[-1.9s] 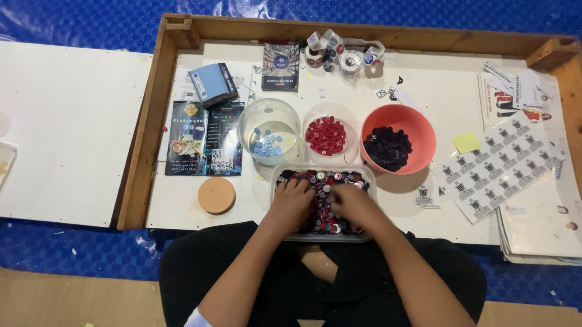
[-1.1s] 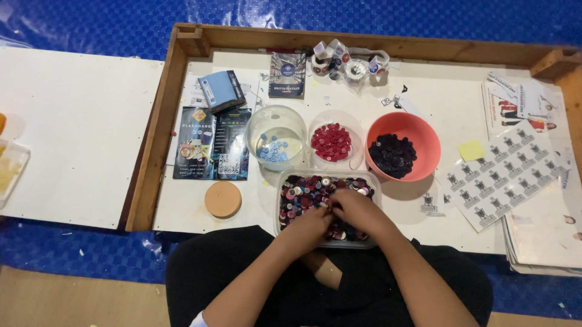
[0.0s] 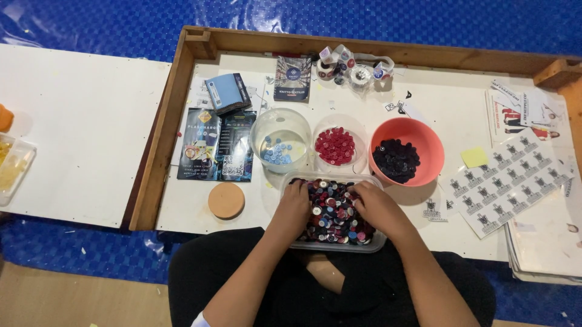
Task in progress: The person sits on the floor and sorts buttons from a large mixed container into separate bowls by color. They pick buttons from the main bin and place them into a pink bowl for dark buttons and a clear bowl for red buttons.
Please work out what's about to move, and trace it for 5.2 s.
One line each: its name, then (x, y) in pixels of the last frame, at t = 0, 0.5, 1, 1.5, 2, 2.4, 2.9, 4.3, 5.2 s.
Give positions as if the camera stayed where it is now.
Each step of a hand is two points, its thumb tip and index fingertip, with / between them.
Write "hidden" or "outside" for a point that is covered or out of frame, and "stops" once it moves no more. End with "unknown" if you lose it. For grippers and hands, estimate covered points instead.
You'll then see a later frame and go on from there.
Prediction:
short dark thread: hidden hidden hidden hidden hidden (348, 190) (355, 170) stops
dark button: hidden hidden hidden hidden hidden hidden hidden (409, 161) (383, 143)
left hand: (309, 201)/(306, 189) (315, 203)/(314, 193) (321, 231)/(330, 223) (319, 218)/(326, 214) (319, 212)/(321, 209) (323, 218)/(321, 207) (321, 222)/(325, 213) (319, 217)/(320, 209) (312, 215)/(317, 208)
right hand: (357, 201)/(349, 192) (345, 205)/(332, 190) (344, 211)/(345, 210) (345, 212)/(345, 209) (338, 217)/(338, 207) (352, 195)/(350, 189) (365, 182)/(360, 175) (415, 162)/(408, 158) (386, 142)/(386, 140)

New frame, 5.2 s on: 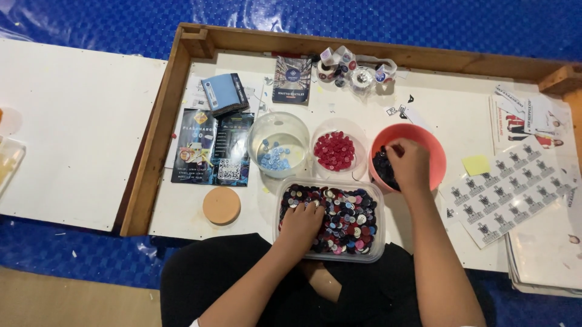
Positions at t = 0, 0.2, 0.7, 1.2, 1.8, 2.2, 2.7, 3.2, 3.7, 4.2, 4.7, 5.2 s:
dark button: hidden hidden hidden (314, 204) (379, 168) hidden hidden hidden hidden hidden hidden hidden
dark button: hidden hidden hidden hidden hidden (324, 203) (383, 169) hidden hidden hidden hidden hidden
dark button: hidden hidden hidden hidden hidden hidden hidden (342, 195) (385, 173) hidden hidden hidden
left hand: (311, 222)/(316, 215) (309, 220)/(315, 212) (307, 212)/(308, 208) (303, 221)/(309, 209) (318, 218)/(318, 202) (318, 208)/(321, 191) (312, 217)/(317, 210) (315, 214)/(317, 214) (324, 219)/(320, 211) (315, 211)/(320, 205) (313, 219)/(314, 213) (323, 218)/(319, 208)
right hand: (389, 149)/(388, 146) (366, 160)/(357, 150) (321, 225)/(322, 210) (315, 222)/(316, 215) (376, 181)/(374, 173) (325, 209)/(324, 199) (380, 175)/(378, 172) (343, 201)/(340, 192) (385, 180)/(384, 176) (333, 217)/(331, 208) (341, 212)/(345, 206) (331, 212)/(327, 205)

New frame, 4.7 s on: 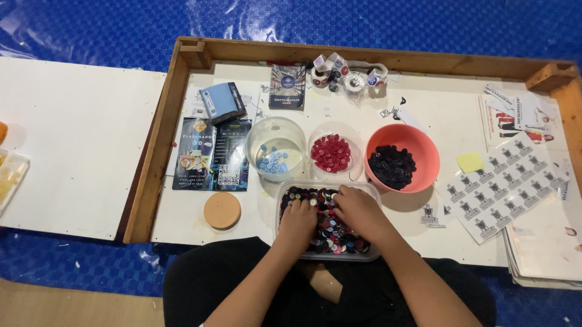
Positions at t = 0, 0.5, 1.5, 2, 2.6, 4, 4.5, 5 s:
dark button: hidden hidden hidden hidden hidden (339, 196) (396, 162) (404, 160)
left hand: (309, 221)/(311, 214) (320, 219)/(315, 209) (322, 204)/(325, 201) (315, 213)/(317, 199) (310, 216)/(312, 214) (321, 203)/(325, 190) (328, 206)/(332, 196) (325, 203)/(325, 203)
right hand: (336, 212)/(340, 207) (326, 212)/(322, 205) (327, 203)/(326, 194) (357, 215)/(353, 214) (345, 216)/(347, 207) (339, 203)/(338, 196) (395, 168)/(394, 160) (406, 165)/(401, 162)

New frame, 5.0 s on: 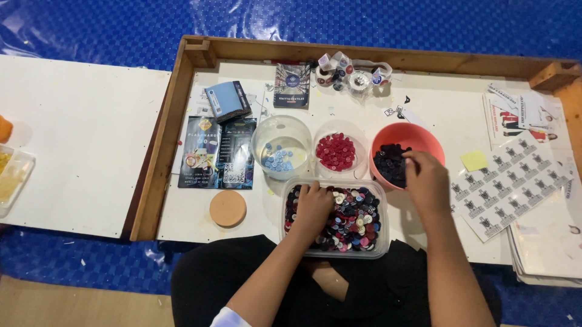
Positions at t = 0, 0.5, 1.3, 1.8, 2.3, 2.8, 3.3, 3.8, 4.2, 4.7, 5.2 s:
dark button: hidden hidden (329, 195) (395, 163) hidden hidden hidden hidden hidden hidden hidden
dark button: hidden hidden hidden hidden hidden hidden (339, 192) (408, 167) hidden hidden hidden
left hand: (326, 201)/(326, 200) (320, 200)/(321, 197) (306, 206)/(307, 204) (327, 215)/(326, 198) (327, 237)/(324, 215) (327, 241)/(323, 213) (300, 207)/(299, 201) (334, 237)/(339, 215) (328, 218)/(323, 203) (313, 207)/(314, 207) (304, 195)/(301, 188)
right hand: (407, 162)/(403, 160) (338, 208)/(339, 202) (329, 202)/(332, 198) (394, 167)/(395, 161) (325, 201)/(323, 201) (320, 204)/(325, 200) (340, 197)/(337, 194) (408, 167)/(405, 168) (378, 169)/(374, 169) (326, 201)/(322, 198) (337, 208)/(336, 207)

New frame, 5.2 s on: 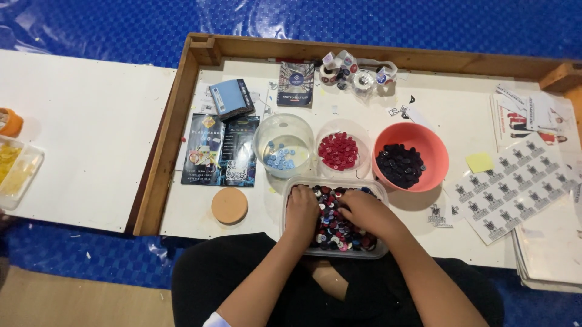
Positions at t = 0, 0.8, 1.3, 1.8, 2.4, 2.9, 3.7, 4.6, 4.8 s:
dark button: hidden hidden (331, 198) (330, 196) (331, 199) (378, 171) (382, 170) hidden hidden
left hand: (308, 197)/(305, 190) (308, 203)/(312, 201) (331, 207)/(332, 197) (331, 209)/(330, 190) (333, 214)/(326, 183) (335, 209)/(329, 185) (335, 203)/(335, 195) (327, 179)/(338, 191) (331, 180)/(339, 192)
right hand: (341, 211)/(340, 209) (342, 208)/(340, 201) (336, 206)/(334, 200) (332, 202)/(332, 194) (333, 201)/(329, 198) (376, 176)/(376, 172) (384, 174)/(381, 170) (332, 197)/(331, 189) (334, 196)/(334, 189)

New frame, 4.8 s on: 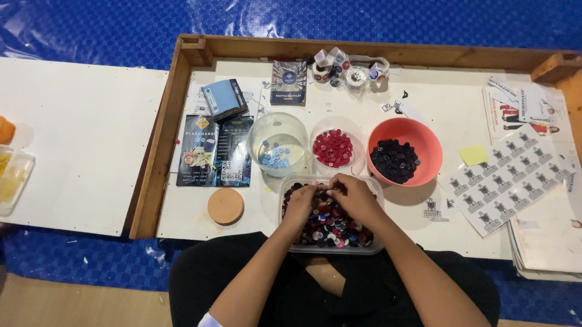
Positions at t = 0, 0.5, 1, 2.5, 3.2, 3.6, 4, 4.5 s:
red button: (326, 188) (355, 168) hidden hidden hidden hidden hidden hidden
left hand: (325, 178)/(334, 189) (331, 197)/(331, 190) (331, 192)/(330, 187) (301, 222)/(303, 210) (315, 209)/(318, 208) (302, 210)/(308, 204) (293, 210)/(298, 204) (290, 215)/(295, 207)
right hand: (329, 194)/(329, 187) (351, 178)/(352, 173) (344, 192)/(337, 181) (339, 208)/(337, 207) (330, 215)/(327, 202) (314, 221)/(315, 206) (305, 241)/(302, 221) (328, 213)/(323, 210)

